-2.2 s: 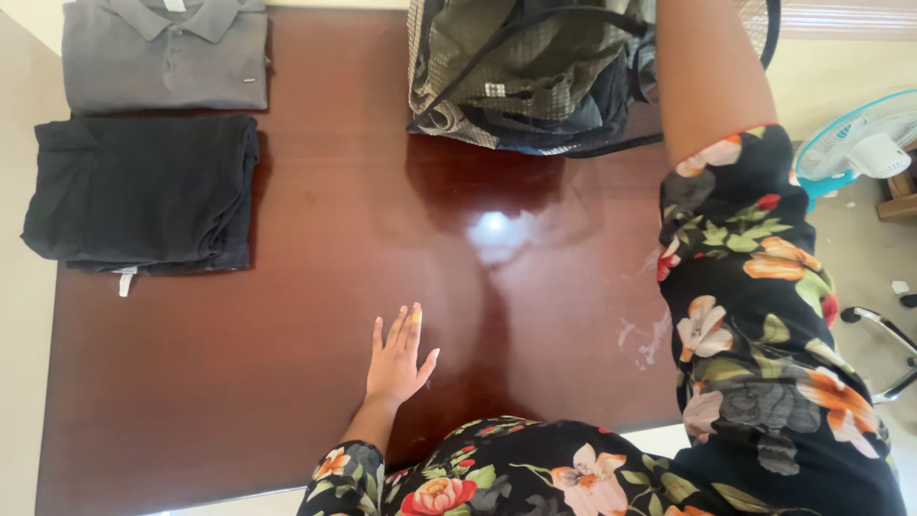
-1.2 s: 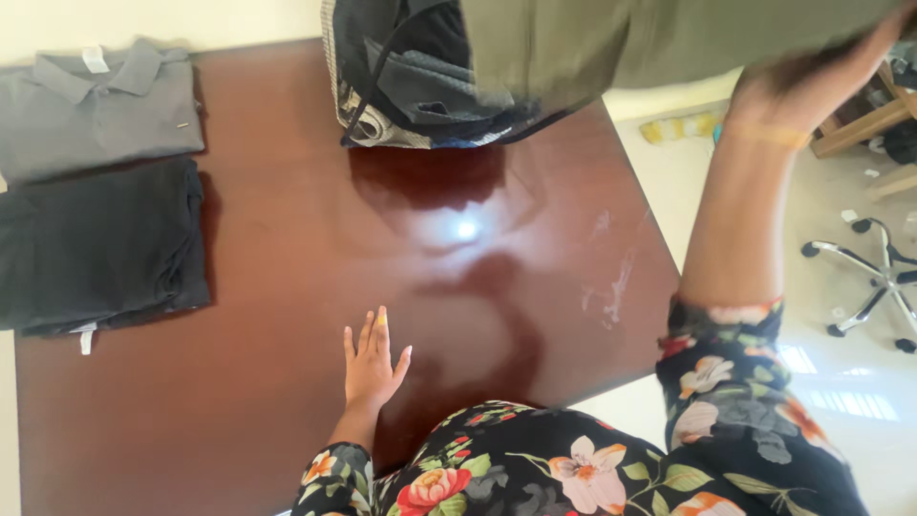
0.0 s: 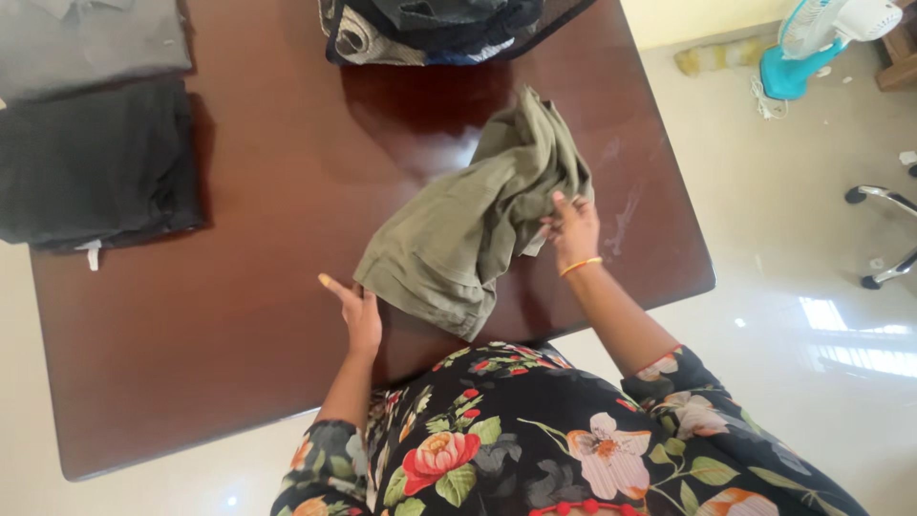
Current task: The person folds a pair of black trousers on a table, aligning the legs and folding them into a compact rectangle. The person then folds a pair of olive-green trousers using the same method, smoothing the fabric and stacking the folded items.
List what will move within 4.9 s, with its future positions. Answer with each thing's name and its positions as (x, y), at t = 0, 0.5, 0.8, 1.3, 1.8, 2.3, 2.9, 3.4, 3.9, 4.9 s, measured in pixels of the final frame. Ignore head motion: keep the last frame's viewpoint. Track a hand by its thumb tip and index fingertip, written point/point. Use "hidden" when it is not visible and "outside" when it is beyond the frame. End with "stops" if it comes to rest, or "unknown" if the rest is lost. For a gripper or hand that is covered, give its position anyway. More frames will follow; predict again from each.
olive-green cargo trousers: (477, 218) (478, 214) (471, 214) (469, 212) (469, 204) (421, 202) (428, 276) (429, 272) (420, 269) (394, 294)
left hand: (368, 285)/(320, 276) (450, 323)/(379, 306) (418, 311)/(347, 307) (423, 325)/(357, 299) (387, 295)/(331, 279) (197, 288)/(82, 328) (225, 225)/(141, 212) (291, 295)/(226, 288) (302, 372)/(243, 365) (332, 262)/(313, 228)
right hand: (558, 196)/(568, 200) (556, 196)/(604, 165) (565, 195)/(585, 193) (558, 229)/(594, 178) (564, 206)/(559, 184) (648, 197)/(641, 184) (683, 190)/(679, 197) (640, 229)/(681, 208) (652, 263)/(665, 249) (695, 232)/(700, 226)

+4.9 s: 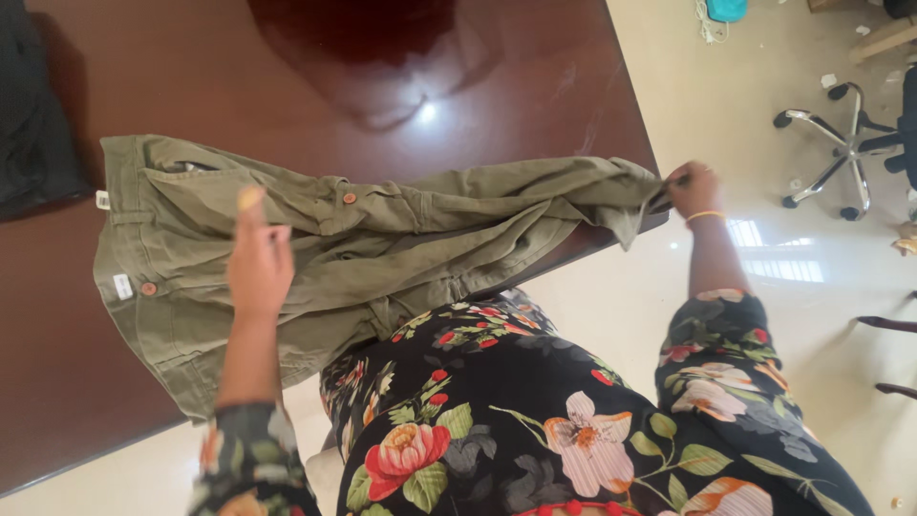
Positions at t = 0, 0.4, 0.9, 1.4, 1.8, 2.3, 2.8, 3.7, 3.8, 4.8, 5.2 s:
olive-green cargo trousers: (358, 255) (360, 261) (358, 238) (352, 213) (352, 207) (352, 197) (360, 191) (374, 195) (370, 194) (310, 208) (293, 199)
left hand: (284, 229)/(257, 191) (330, 224)/(311, 142) (290, 173)/(261, 110) (299, 154)/(226, 101) (253, 241)/(182, 246) (208, 329)/(143, 373) (245, 312)/(182, 336) (231, 326)/(172, 350) (222, 333)/(165, 368) (162, 411)/(154, 430) (196, 391)/(160, 392)
right hand: (667, 181)/(672, 175) (736, 101)/(730, 96) (772, 90)/(766, 63) (630, 54)/(631, 29) (566, 166)/(579, 128) (622, 190)/(639, 166) (636, 244)/(657, 207) (623, 240)/(677, 215) (625, 237)/(671, 205) (683, 104)/(701, 103) (610, 151)/(647, 124)

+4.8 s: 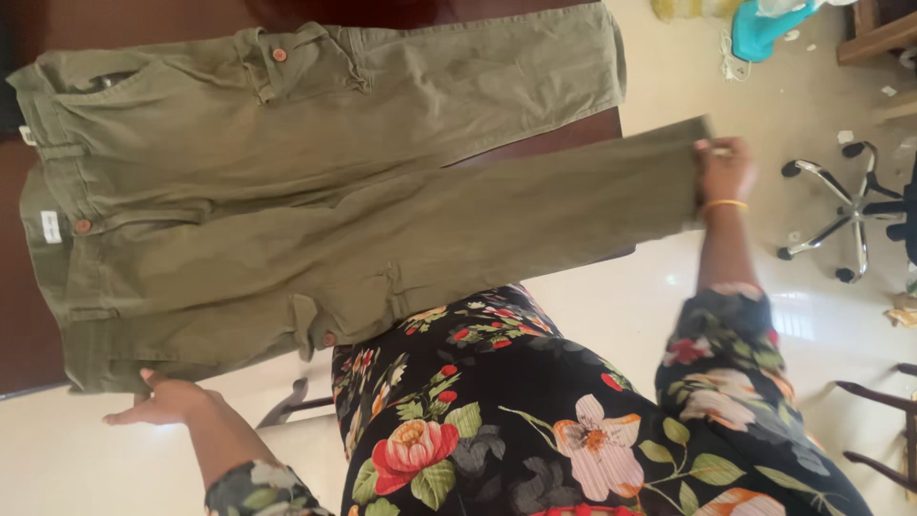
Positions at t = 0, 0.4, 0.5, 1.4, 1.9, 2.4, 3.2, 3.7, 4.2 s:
olive-green cargo trousers: (330, 193) (311, 182) (308, 184) (330, 181) (336, 195) (362, 195) (284, 182) stops
left hand: (131, 384)/(117, 402) (169, 366)/(129, 363) (187, 356)/(121, 372) (79, 377)/(6, 438) (12, 410)/outside (95, 376)/(27, 427) (326, 172)/(287, 132) (311, 182)/(247, 146) (287, 200)/(221, 163)
right hand: (696, 144)/(713, 146) (619, 179)/(657, 159) (616, 188)/(660, 171) (640, 221)/(636, 220) (628, 222)/(625, 221) (637, 234)/(646, 223) (393, 182)/(384, 143) (458, 154)/(473, 105) (495, 110)/(520, 68)

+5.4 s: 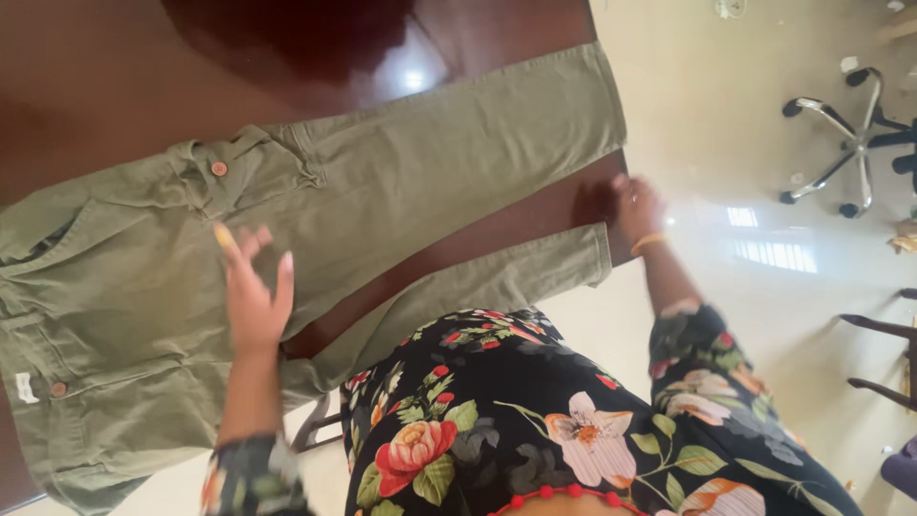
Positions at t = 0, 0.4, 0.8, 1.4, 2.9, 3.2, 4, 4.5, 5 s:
olive-green cargo trousers: (287, 272) (304, 266) (309, 257) (304, 232) (271, 239) stops
left hand: (293, 264)/(225, 229) (352, 356)/(319, 296) (306, 334)/(294, 312) (227, 234)/(156, 203) (326, 256)/(291, 222) (323, 255)/(287, 219) (323, 259)/(286, 223) (322, 263)/(282, 227) (317, 269)/(280, 231)
right hand: (618, 186)/(625, 185) (592, 237)/(599, 227) (629, 221)/(625, 214) (604, 82)/(611, 68) (460, 186)/(467, 139) (374, 297)/(344, 262) (451, 163)/(461, 114) (360, 235)/(338, 196) (518, 137)/(529, 99)

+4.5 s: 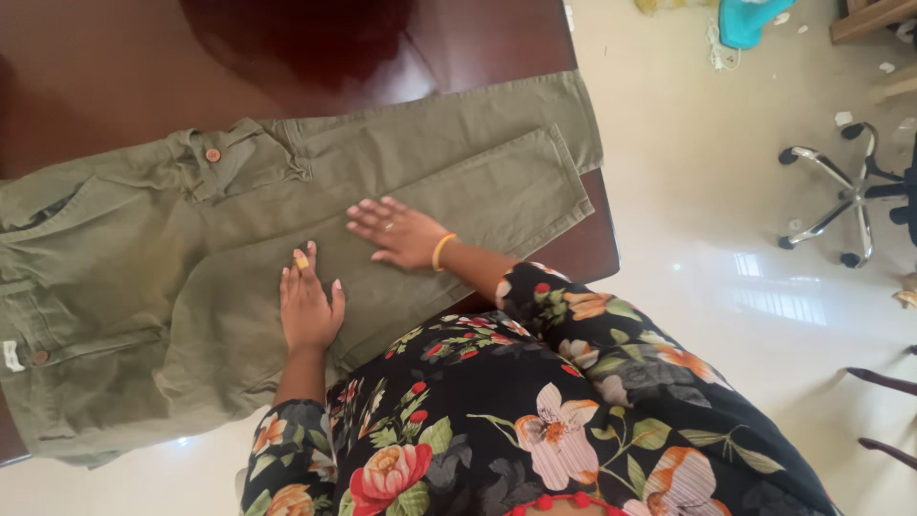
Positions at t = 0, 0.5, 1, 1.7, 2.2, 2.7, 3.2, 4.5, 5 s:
olive-green cargo trousers: (287, 258) (287, 258) (287, 258) (341, 251) (355, 246) (353, 247) (336, 245) (323, 257) (321, 231)
left hand: (335, 285)/(299, 249) (331, 290)/(297, 254) (291, 301)/(261, 278) (260, 398)/(263, 409) (243, 410)/(274, 384) (217, 419)/(238, 409) (162, 445)/(169, 452) (32, 341)/(11, 349) (10, 227)/outside
right hand: (374, 258)/(353, 221) (528, 166)/(539, 130) (593, 202)/(616, 189) (589, 215)/(597, 216) (591, 199)/(594, 204) (600, 188)/(598, 196) (615, 169)/(616, 180) (777, 118)/(786, 149) (650, 71)/(636, 71)

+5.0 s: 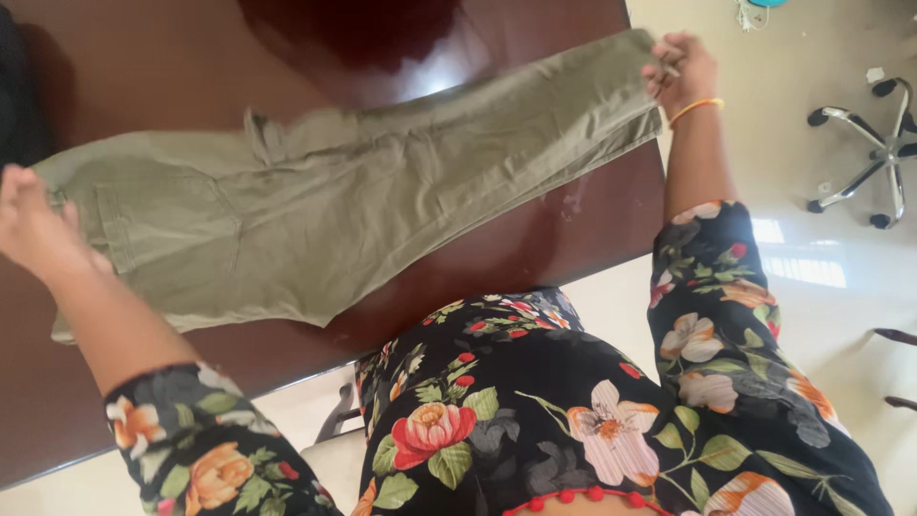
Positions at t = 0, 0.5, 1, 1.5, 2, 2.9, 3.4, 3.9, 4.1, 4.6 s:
olive-green cargo trousers: (344, 201) (338, 186) (342, 186) (330, 179) (321, 195) (314, 219) (324, 211) stops
left hand: (32, 191)/(17, 181) (147, 289)/(93, 356) (157, 295)/(107, 356) (196, 299)/(134, 357) (177, 317)/(110, 361) (181, 291)/(113, 334) (424, 217)/(411, 171) (424, 220)/(391, 173) (420, 222)/(387, 174) (424, 226)/(392, 164)
right hand: (685, 42)/(669, 43) (643, 110)/(639, 113) (668, 98)/(660, 92) (637, 74)/(632, 78) (643, 89)/(636, 86) (610, 146)/(631, 133) (420, 216)/(416, 175) (484, 183)/(488, 144) (542, 155)/(554, 119) (437, 187)/(426, 145)

